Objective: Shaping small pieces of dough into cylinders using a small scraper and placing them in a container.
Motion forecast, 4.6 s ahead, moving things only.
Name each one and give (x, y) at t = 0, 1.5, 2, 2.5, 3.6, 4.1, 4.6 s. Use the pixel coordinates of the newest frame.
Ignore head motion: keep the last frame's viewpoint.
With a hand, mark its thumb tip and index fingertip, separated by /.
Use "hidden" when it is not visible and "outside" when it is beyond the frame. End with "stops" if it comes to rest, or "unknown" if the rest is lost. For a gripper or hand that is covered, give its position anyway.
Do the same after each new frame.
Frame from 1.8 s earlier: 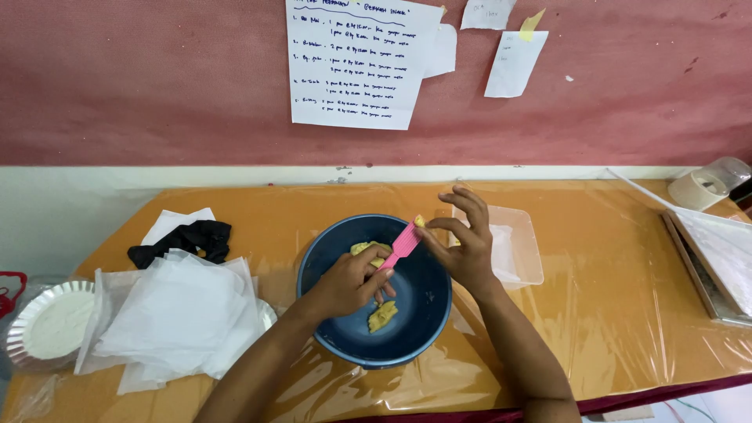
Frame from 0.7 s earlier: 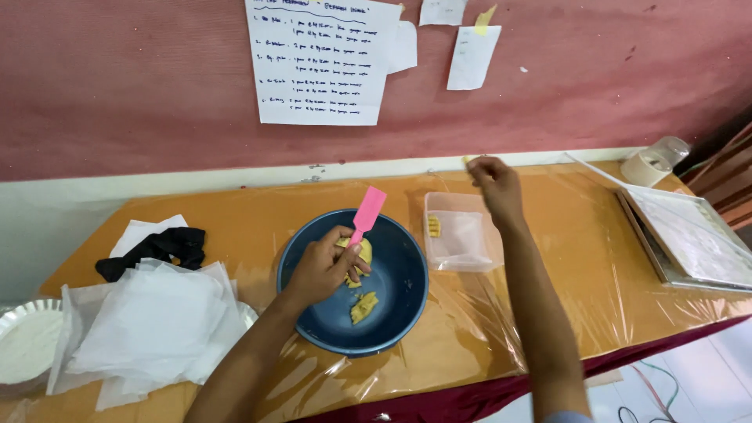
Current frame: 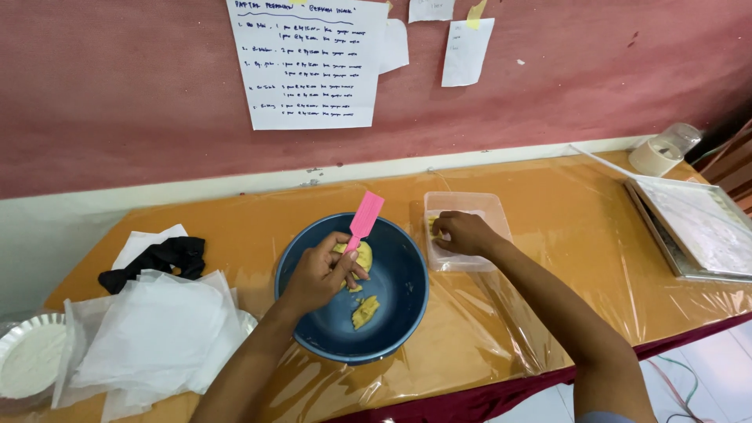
pink ridged plastic scraper: (364, 220) (295, 207) (291, 204) (295, 206) (311, 210) (322, 237) (304, 231)
small rolled dough cylinder: (434, 226) (427, 242) stops
medium chunk of yellow dough: (365, 311) (365, 311) (365, 311) (365, 311) (351, 311) (344, 250) (343, 246)
left hand: (356, 255)/(359, 247) (315, 232)/(314, 224) (312, 231)/(314, 219) (314, 237)/(317, 222) (322, 238)/(322, 239) (351, 257)/(323, 257) (346, 251)/(318, 259)
right hand: (436, 244)/(437, 237) (366, 300)/(353, 292) (333, 279)/(329, 271) (362, 289)/(353, 289) (357, 305)/(347, 308) (357, 254)/(353, 243) (352, 252)/(346, 235)

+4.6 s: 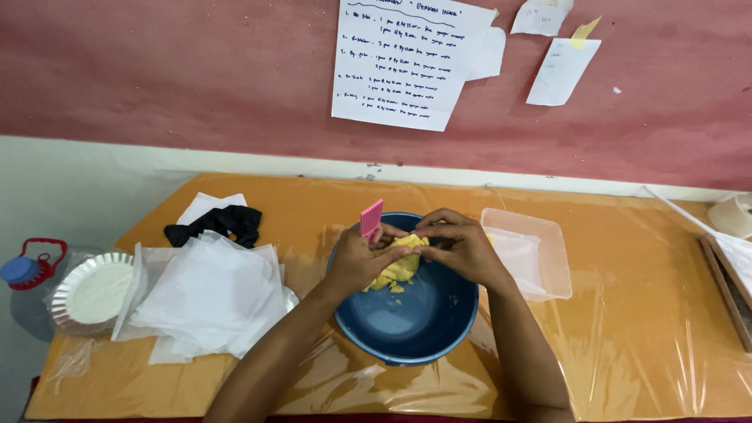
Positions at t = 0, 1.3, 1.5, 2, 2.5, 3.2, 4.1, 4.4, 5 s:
pink ridged plastic scraper: (371, 221) (409, 243) (393, 228) (406, 237) (405, 233) (408, 242) (411, 239) (413, 239) (416, 242)
medium chunk of yellow dough: (407, 243) (411, 313) (405, 323) stops
small pinch of yellow dough: hidden (454, 219) (459, 214) (439, 224) (440, 227) (412, 234) (416, 237) stops
left hand: (409, 248)/(379, 250) (414, 279)/(393, 261) (416, 271)/(394, 261) (421, 281)/(403, 272) (423, 278)/(402, 272) (423, 279)/(391, 283) (421, 268)/(386, 291) (417, 263)/(388, 283) (421, 267)/(389, 289)
right hand: (414, 251)/(412, 233) (454, 233)/(456, 214) (457, 230)/(462, 208) (435, 240)/(452, 195) (436, 234)/(442, 225) (411, 243)/(410, 235) (410, 249)/(410, 215) (409, 248)/(411, 219) (418, 236)/(411, 240)

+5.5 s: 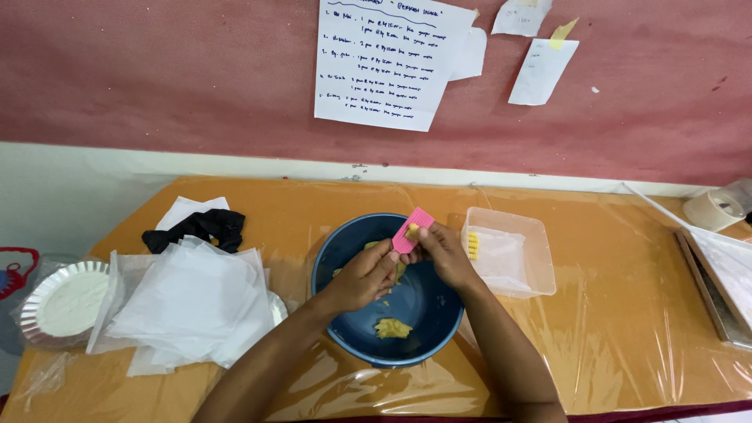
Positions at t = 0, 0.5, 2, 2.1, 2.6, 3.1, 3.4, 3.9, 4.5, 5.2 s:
small pinch of yellow dough: (412, 231) (419, 234) (414, 235) (415, 235) (417, 237) (429, 229) stops
left hand: (395, 250)/(404, 267) (403, 258)/(412, 268) (399, 258)/(405, 274) (402, 260)/(404, 274) (403, 262)/(407, 277) (404, 264)/(406, 286) stops
right hand: (419, 225)/(407, 243) (413, 233)/(410, 255) (408, 234)/(414, 266) (407, 237)/(418, 267) (408, 235)/(409, 265) (418, 227)/(417, 256) (418, 229)/(412, 263) (418, 233)/(409, 265) (411, 239)/(408, 267) (420, 236)/(406, 260)

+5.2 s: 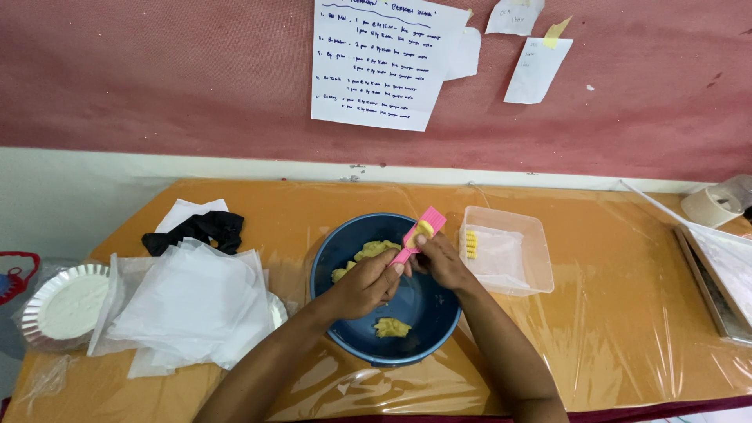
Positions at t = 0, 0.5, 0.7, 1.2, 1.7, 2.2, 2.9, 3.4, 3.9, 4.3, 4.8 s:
pink ridged plastic scraper: (418, 235) (421, 235) (424, 239) (425, 239) (411, 229) (400, 229) (373, 246) stops
small pinch of yellow dough: (423, 230) (422, 235) (430, 235) (433, 232) (413, 224) (402, 222) (367, 240) (377, 236) (369, 238) (377, 231) (372, 234)
left hand: (400, 260)/(404, 282) (400, 257)/(406, 276) (401, 260)/(406, 279) (403, 261)/(411, 282) (399, 259)/(406, 274) (390, 241)/(379, 213) (390, 240)/(376, 234) (390, 241)/(377, 213) (385, 237)/(373, 225) (392, 245)/(374, 216) (383, 236)/(371, 226)
right hand: (419, 234)/(405, 259) (419, 249)/(407, 264) (415, 231)/(415, 249) (418, 228)/(417, 253) (417, 245)/(407, 236) (398, 236)/(392, 233) (381, 259)/(381, 260) (388, 251)/(382, 254) stops

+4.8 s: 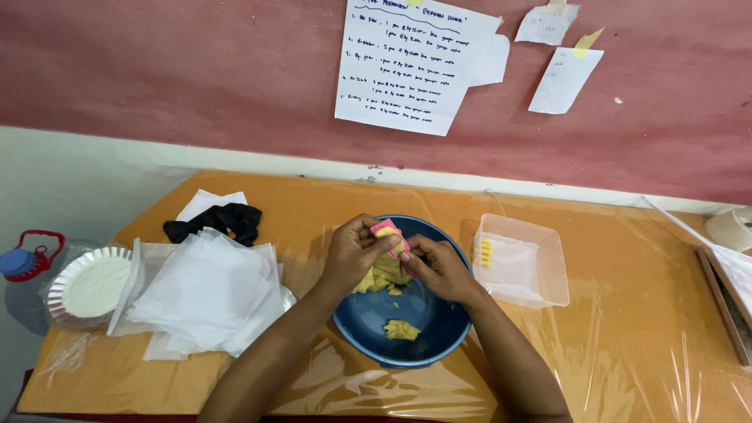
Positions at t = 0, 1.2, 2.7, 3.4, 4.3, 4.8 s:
pink ridged plastic scraper: (394, 243) (394, 244) (393, 254) (406, 243) (433, 237) (436, 239)
small pinch of yellow dough: (389, 236) (390, 240) (386, 243) (407, 225) (446, 226) (447, 230)
left hand: (401, 238)/(389, 228) (392, 230)/(383, 228) (387, 225)/(379, 235) (411, 247)/(412, 242) (413, 262)/(414, 253) (415, 268)/(416, 256)
right hand: (400, 255)/(395, 258) (403, 253)/(395, 258) (398, 266)/(397, 270) (402, 259)/(406, 258) (428, 234)/(428, 264) (422, 240)/(427, 264)

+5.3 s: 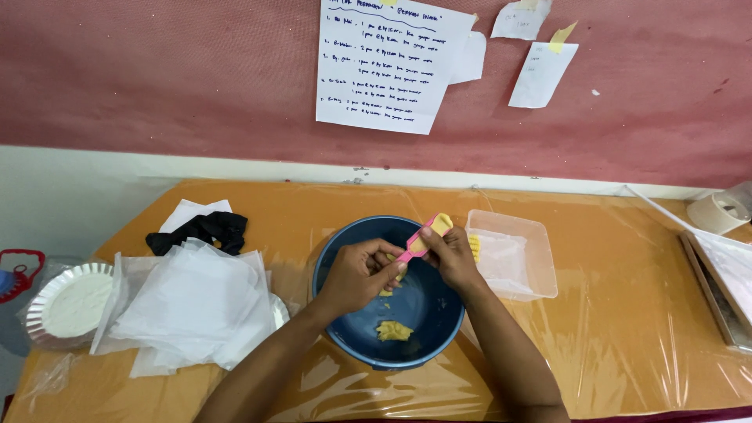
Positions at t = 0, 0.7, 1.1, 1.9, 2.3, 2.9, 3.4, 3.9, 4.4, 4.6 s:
pink ridged plastic scraper: (423, 241) (424, 242) (405, 250) (404, 252) (407, 254) (357, 213) (400, 236) (409, 247) (414, 253) (414, 254)
small pinch of yellow dough: (435, 229) (438, 232) (418, 242) (411, 249) (415, 250) (361, 205) (405, 231) (413, 243) (417, 251) (417, 253)
left hand: (404, 267)/(404, 256) (404, 267)/(406, 256) (398, 268)/(404, 252) (403, 268)/(404, 263) (409, 269)/(403, 266) (365, 231)/(362, 221) (383, 253)/(390, 241) (390, 260)/(400, 251) (394, 264)/(408, 260) (394, 265)/(407, 259)
right hand: (423, 228)/(419, 246) (431, 225)/(428, 239) (418, 232)/(418, 245) (422, 229)/(424, 245) (434, 227)/(427, 245) (384, 275)/(391, 271) (429, 232)/(417, 244) (430, 233)/(427, 256) (424, 231)/(420, 260) (426, 230)/(418, 254)

